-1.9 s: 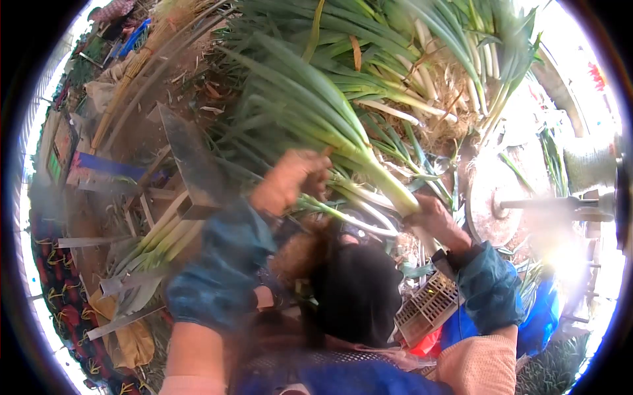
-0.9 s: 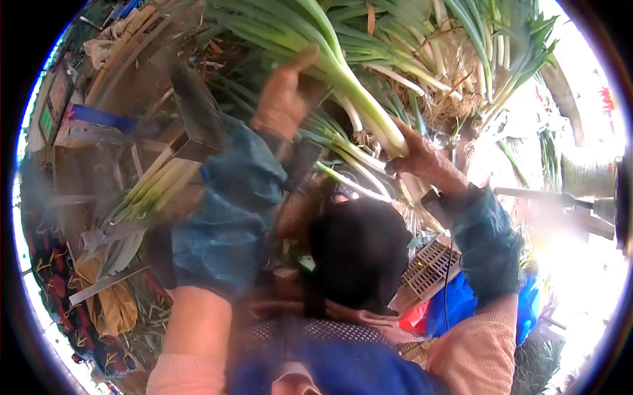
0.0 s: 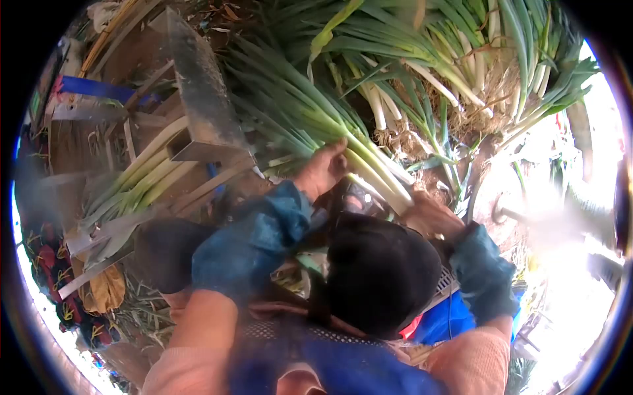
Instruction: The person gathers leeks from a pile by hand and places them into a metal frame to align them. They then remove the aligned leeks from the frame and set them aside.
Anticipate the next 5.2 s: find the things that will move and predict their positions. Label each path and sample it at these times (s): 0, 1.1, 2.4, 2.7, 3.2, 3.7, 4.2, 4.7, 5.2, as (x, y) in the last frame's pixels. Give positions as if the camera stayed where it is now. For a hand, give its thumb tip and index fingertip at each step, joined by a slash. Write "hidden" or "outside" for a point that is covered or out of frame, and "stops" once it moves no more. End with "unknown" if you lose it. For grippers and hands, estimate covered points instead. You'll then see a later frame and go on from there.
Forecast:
bunch of leeks: (348, 146) (64, 196) (124, 143) (130, 151) (130, 150) (130, 150) hidden hidden hidden
thin leek: (327, 160) (327, 160) (327, 160) (327, 160) (327, 160) (328, 159) (366, 143) (382, 141) (382, 141)
left hand: (341, 140)/(347, 142) (43, 235)/(45, 226) (124, 144)/(118, 140) (126, 156)/(123, 153) (96, 160)/(96, 147) (65, 242)/(67, 229) (34, 250)/(30, 237) (66, 208)/(61, 179) (120, 111)/(113, 97)
right hand: (402, 214)/(400, 207) (125, 119)/(121, 115) (161, 120)/(161, 113) (170, 127)/(173, 122) (295, 60)/(284, 32) (372, 196)/(377, 184) (392, 177)/(397, 163) (435, 128)/(443, 115) (527, 87)/(540, 84)

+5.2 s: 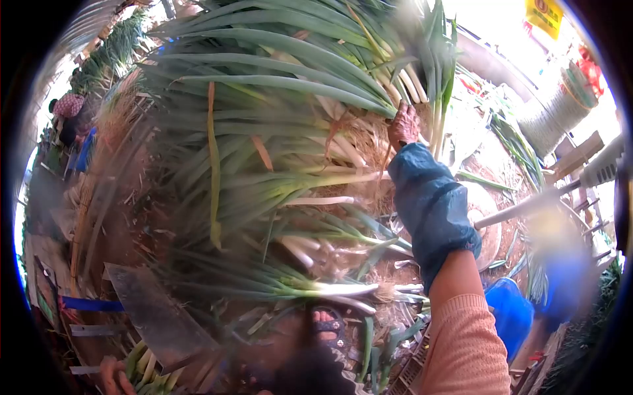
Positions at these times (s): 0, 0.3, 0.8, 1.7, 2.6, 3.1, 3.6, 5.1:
long-leaved leek: (381, 107) (379, 113) (238, 275) (253, 274) (240, 265) (240, 265) (240, 265) hidden
leek with long white stalk: hidden hidden hidden (255, 155) (94, 248) (220, 260) (228, 271) hidden
bunch of thick leeks: hidden hidden (281, 63) (281, 63) (281, 63) (281, 63) (290, 64) (201, 331)
left hand: (121, 371)/(114, 361) (130, 358)/(125, 349) (251, 283)/(246, 260) (250, 286)/(252, 279) (180, 258)/(186, 246) (255, 274)/(263, 271) (268, 283)/(269, 277) (251, 283)/(265, 276)
right hand: (393, 121)/(402, 102) (377, 120)/(391, 109) (275, 287)/(263, 266) (320, 270)/(317, 270) (374, 276)/(375, 272) (329, 116)/(346, 85) (337, 105)/(352, 92) (353, 357)/(335, 322)

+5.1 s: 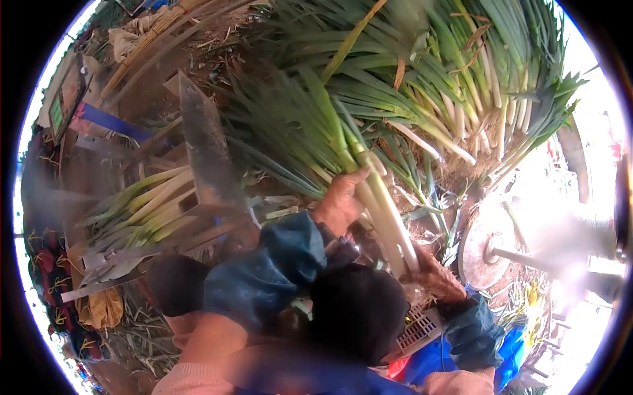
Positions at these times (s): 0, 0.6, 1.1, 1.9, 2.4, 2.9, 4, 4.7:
bunch of thick leeks: (356, 168) (428, 222) (327, 335) hidden (103, 191) (133, 170) (122, 186) (124, 183)
left hand: (369, 160)/(376, 164) (422, 128)/(406, 93) (318, 111)/(288, 59) unknown
right hand: (407, 279)/(404, 240) (449, 307)/(453, 289) (467, 324)/(508, 304) (52, 261)/(34, 239) (176, 151)/(174, 146) (196, 151)/(194, 142) (167, 205)/(174, 201) (163, 193)/(173, 165)

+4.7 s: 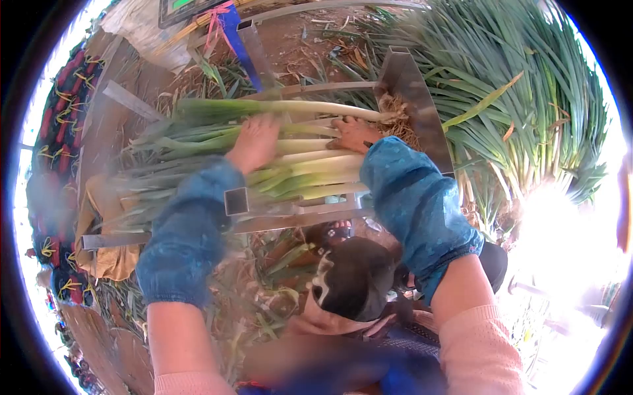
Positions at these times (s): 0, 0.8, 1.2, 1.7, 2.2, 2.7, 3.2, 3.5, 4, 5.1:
bunch of thick leeks: (272, 117) (280, 117) (290, 127) (283, 141) (286, 123) (292, 139) (308, 129) hidden hidden hidden
left hand: (275, 153)/(278, 120) (274, 136)/(267, 122) (289, 146)/(287, 131) (279, 169)/(282, 157) (280, 111)/(264, 95) (276, 139)/(271, 128) (239, 99)/(237, 88) (228, 120)/(228, 95) (422, 224)/(420, 205) (449, 210)/(447, 195)
right hand: (326, 149)/(336, 125) (338, 148)/(345, 137) (341, 141)/(344, 123) (327, 147)/(327, 146) (347, 142)/(348, 129) (339, 136)/(347, 134) (530, 175)/(527, 159) (485, 243)/(486, 237) (490, 219)/(499, 207) (536, 162)/(539, 162)

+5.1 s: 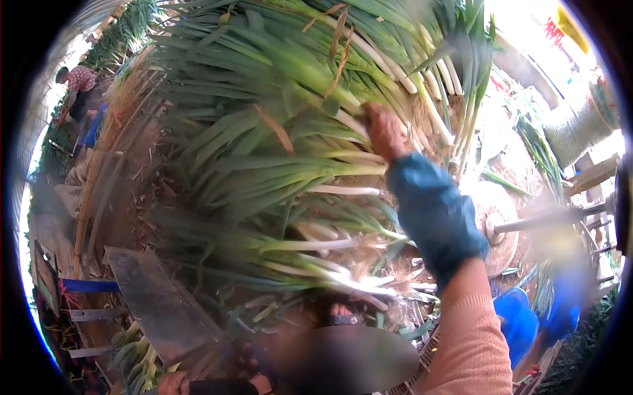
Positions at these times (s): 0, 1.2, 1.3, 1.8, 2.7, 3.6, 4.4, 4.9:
bunch of leafy leeks: (326, 94) (268, 200) (265, 217) (269, 249) hidden (143, 319) (139, 323) (139, 323)
single leek: hidden hidden hidden hidden hidden (166, 291) (141, 296) (116, 308)
left hand: (186, 383)/(181, 368) (253, 310)/(256, 293) (270, 253)/(282, 247) (294, 261)/(305, 258) unknown
right hand: (356, 122)/(362, 114) (318, 288)/(321, 247) (320, 302)/(320, 262) (344, 354)/(336, 292) (82, 368)/(73, 364) (152, 301)/(150, 295) (118, 302)/(118, 292) (87, 348)/(83, 346)

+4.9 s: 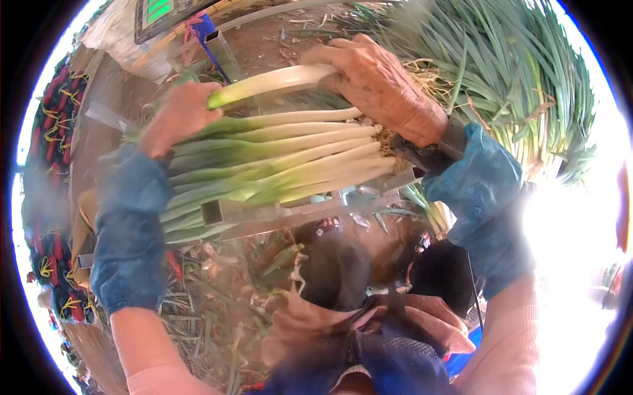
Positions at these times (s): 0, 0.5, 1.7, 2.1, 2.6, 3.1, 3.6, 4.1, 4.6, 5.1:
single leek: (226, 96) (438, 157) (438, 157) (438, 157) hidden hidden hidden hidden hidden hidden
small bunch of leeks: hidden hidden (505, 158) (494, 181) (495, 187) stops
handful of thick leeks: hidden hidden hidden (483, 131) (483, 131) (472, 127) (471, 127) (485, 149) (496, 165) (489, 172)
left hand: (217, 113)/(218, 87) (242, 199)/(237, 164) (459, 185)/(460, 171) (451, 175)/(457, 162) (459, 190)/(470, 180) (461, 189)/(468, 181) (459, 196)/(467, 189) (493, 201)/(486, 195) (477, 212)/(475, 211) (487, 229)/(484, 225)
right hand: (324, 72)/(307, 62) (383, 171)/(380, 164) (496, 171)/(503, 156) (480, 198)/(481, 193) (490, 159)/(494, 149) (475, 148)/(478, 144) (472, 144)/(472, 142) (488, 186)/(484, 180) (503, 205)/(497, 200) (490, 209)/(483, 199)

